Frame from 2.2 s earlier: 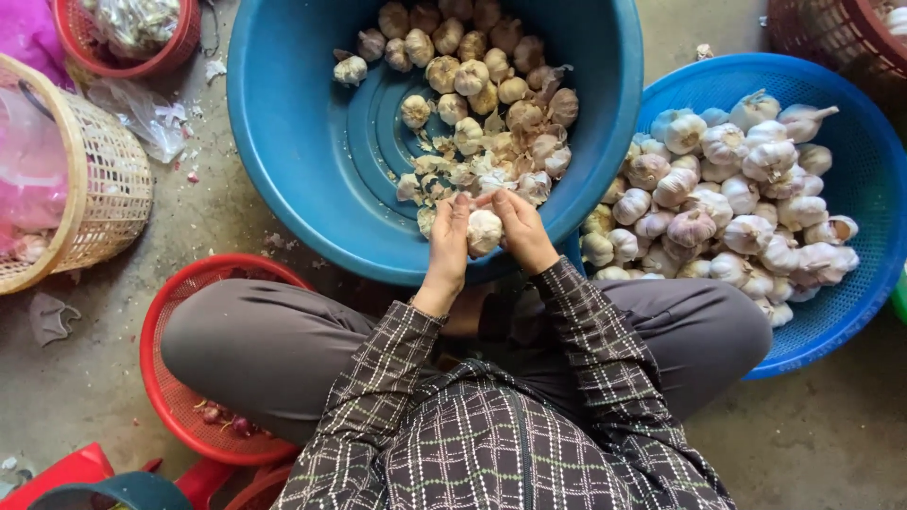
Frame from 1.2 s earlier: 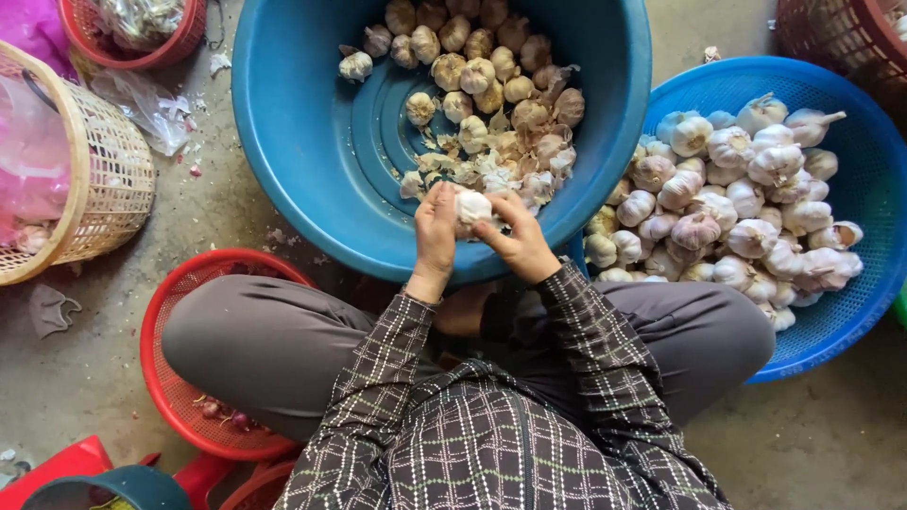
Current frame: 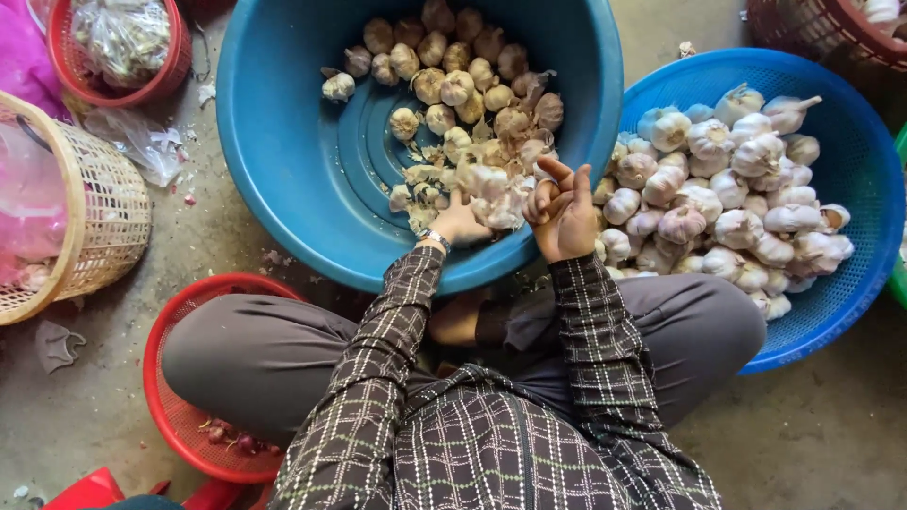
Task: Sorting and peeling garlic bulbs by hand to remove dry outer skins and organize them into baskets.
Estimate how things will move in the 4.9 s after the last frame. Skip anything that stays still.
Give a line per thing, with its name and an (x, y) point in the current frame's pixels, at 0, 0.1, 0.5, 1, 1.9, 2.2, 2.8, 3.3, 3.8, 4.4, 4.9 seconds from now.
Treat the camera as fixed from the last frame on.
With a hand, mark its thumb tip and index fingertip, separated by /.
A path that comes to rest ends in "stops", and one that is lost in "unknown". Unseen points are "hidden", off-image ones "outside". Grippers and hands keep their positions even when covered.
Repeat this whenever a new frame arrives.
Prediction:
pinkish garlic bulb: hidden hidden (464, 189) (476, 188) (469, 204) (469, 207) (481, 227) (467, 205) (473, 206) (471, 208) (442, 216)
left hand: (497, 234)/(474, 197) (488, 235)/(475, 225) (459, 182)/(462, 191) (431, 205)/(422, 176) (463, 209)/(460, 170) (466, 209)/(466, 185) (470, 212)/(469, 180) (442, 200)/(450, 189) (482, 226)/(462, 175) (441, 203)/(437, 164) (412, 185)/(439, 192)
right hand: (592, 166)/(542, 158) (582, 167)/(538, 162) (471, 209)/(484, 171) (467, 206)/(481, 158) (505, 188)/(503, 190) (487, 202)/(476, 194) (498, 193)/(480, 200) (491, 202)/(474, 196) (500, 188)/(483, 195) (497, 188)/(489, 204) (465, 215)/(462, 200)

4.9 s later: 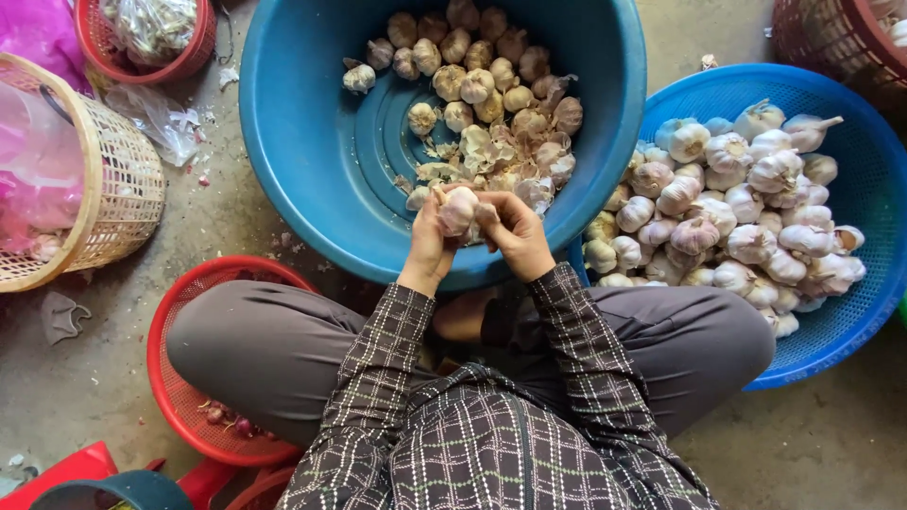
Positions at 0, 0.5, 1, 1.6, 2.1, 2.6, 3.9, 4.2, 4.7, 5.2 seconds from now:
pinkish garlic bulb: (458, 211) (484, 208) (485, 206) (488, 200) (567, 179) (740, 207) (726, 184) stops
garlic bulb: (421, 119) (421, 119) (421, 119) (421, 119) (435, 116) hidden (483, 213) (474, 226) (471, 226) (474, 205)
left hand: (427, 179)/(454, 187) (499, 239)/(478, 164) (471, 218)/(471, 241) (473, 193)/(477, 195) (439, 157)/(431, 112) (461, 148)/(457, 168) (455, 202)/(484, 193) (473, 199)/(479, 172) (469, 198)/(479, 168) (459, 193)/(472, 193)
right hand: (479, 211)/(476, 197) (502, 196)/(486, 189) (493, 202)/(485, 178) (511, 200)/(505, 169) (601, 178)/(588, 172) (736, 199)/(710, 178) (532, 195)/(500, 173) (486, 213)/(473, 198) (479, 226)/(472, 195) (519, 200)/(503, 187)

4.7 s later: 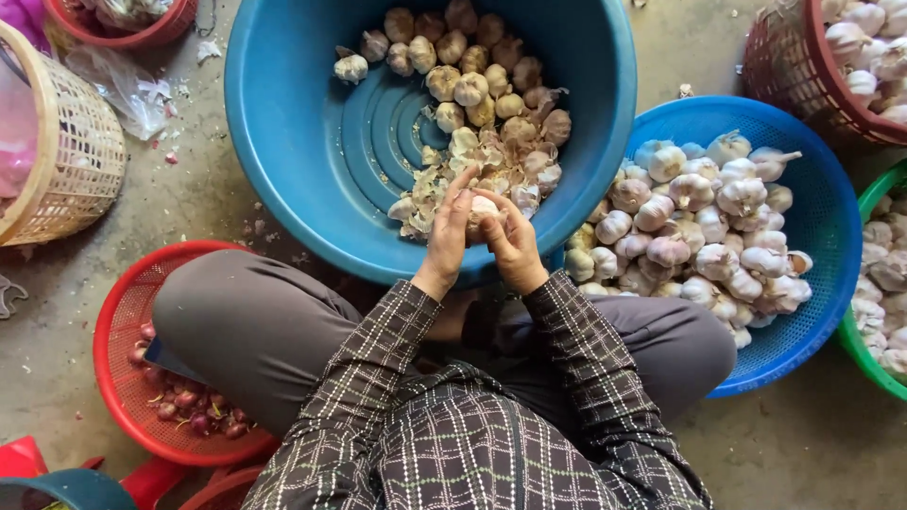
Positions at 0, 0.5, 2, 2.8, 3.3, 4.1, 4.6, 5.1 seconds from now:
garlic bulb: (482, 214) (480, 194) (741, 201) (779, 253) stops
cream-white garlic bulb: hidden hidden hidden (508, 209) (517, 201) (550, 203) (654, 224) (741, 242)
left hand: (471, 190)/(481, 162) (457, 185)/(469, 187) (498, 222)/(514, 186) (498, 163)/(481, 177) (487, 215)/(490, 171) (506, 208)/(503, 190) (468, 239)/(448, 230) (460, 178)/(453, 200)
right hand: (477, 218)/(471, 188) (514, 198)/(499, 185) (731, 220)/(718, 212) (491, 229)/(501, 173) (533, 196)/(505, 221) (522, 213)/(537, 197) (629, 199)/(618, 180) (482, 226)/(498, 192)

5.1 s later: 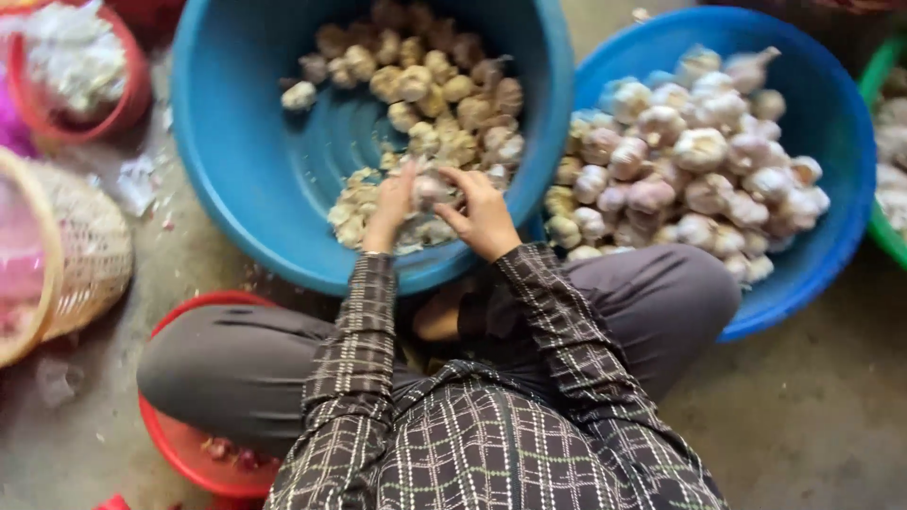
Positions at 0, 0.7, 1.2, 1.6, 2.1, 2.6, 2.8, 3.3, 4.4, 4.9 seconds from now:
pink garlic bulb: (431, 190) (444, 180) (424, 192) (428, 202) (428, 196) (436, 191) (441, 193) (460, 199) (453, 193) (479, 154)
left hand: (414, 166)/(419, 189) (424, 184)/(434, 164) (410, 182)/(412, 185) (428, 185)/(432, 179) (421, 177)/(421, 172) (415, 185)/(424, 162) (441, 202)/(432, 157) (459, 217)/(456, 172) (442, 212)/(438, 169) (421, 181)/(449, 170)
right hand: (432, 210)/(439, 172) (437, 206)/(453, 158) (433, 211)/(436, 184) (427, 223)/(439, 200) (436, 214)/(441, 215) (463, 186)/(453, 167) (458, 200)/(455, 170) (468, 178)/(453, 182) (479, 185)/(457, 172) (440, 211)/(446, 205)

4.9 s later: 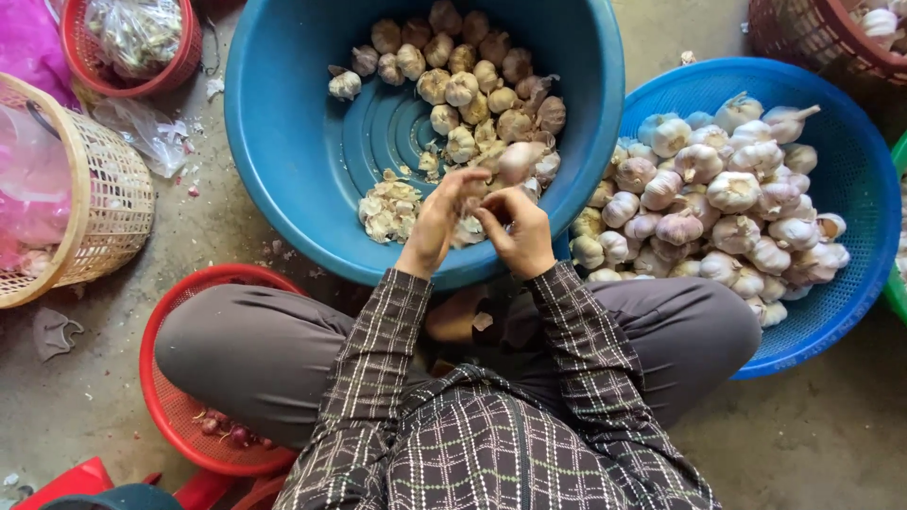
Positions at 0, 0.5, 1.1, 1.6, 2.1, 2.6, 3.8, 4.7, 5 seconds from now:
pink garlic bulb: (519, 162) (487, 168) (454, 175) (456, 237) (437, 255) (442, 258) (467, 249) (464, 241) (478, 251)
left hand: (459, 180)/(487, 173) (475, 184)/(472, 173) (447, 145)/(467, 173) (447, 208)/(459, 205) (422, 206)/(462, 225) (436, 211)/(469, 242) (495, 267)/(469, 226) (481, 255)/(464, 215) (485, 265)/(484, 226)
right hand: (473, 212)/(480, 206) (580, 167)/(584, 153) (487, 205)/(492, 186) (469, 240)/(469, 222) (448, 267)/(447, 242) (447, 270)/(450, 256) (487, 227)/(481, 225) (489, 223)/(492, 226) (493, 224)/(468, 224)

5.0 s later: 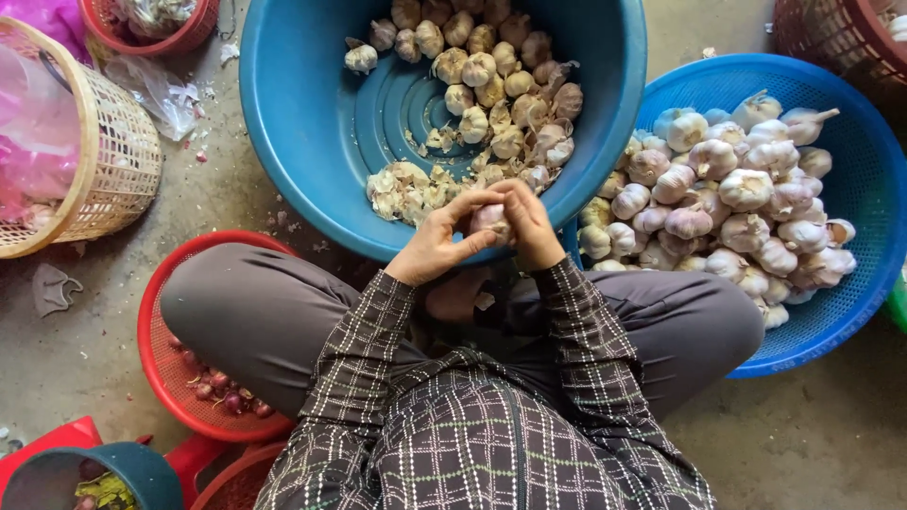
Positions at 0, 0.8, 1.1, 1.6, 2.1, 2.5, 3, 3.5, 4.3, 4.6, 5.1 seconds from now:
pink garlic bulb: (490, 222) (494, 225) (491, 209) (480, 222) (476, 213) (544, 204) (854, 227) (845, 200) stops
left hand: (496, 236)/(498, 197) (502, 246)/(501, 197) (500, 224)/(489, 185) (484, 229)/(488, 194) (476, 212)/(472, 190) (507, 166)/(516, 164) (477, 225)/(483, 182) (472, 208)/(475, 185) (513, 208)/(523, 144) (470, 180)/(473, 139) (502, 171)/(518, 162)
right hand: (507, 198)/(481, 198) (515, 190)/(504, 210) (515, 195)/(505, 194) (496, 225)/(491, 210) (489, 224)/(488, 199) (586, 171)/(551, 170) (743, 198)/(701, 153) (677, 180)/(655, 157) (519, 185)/(523, 157) (510, 188)/(527, 148) (510, 206)/(518, 163)

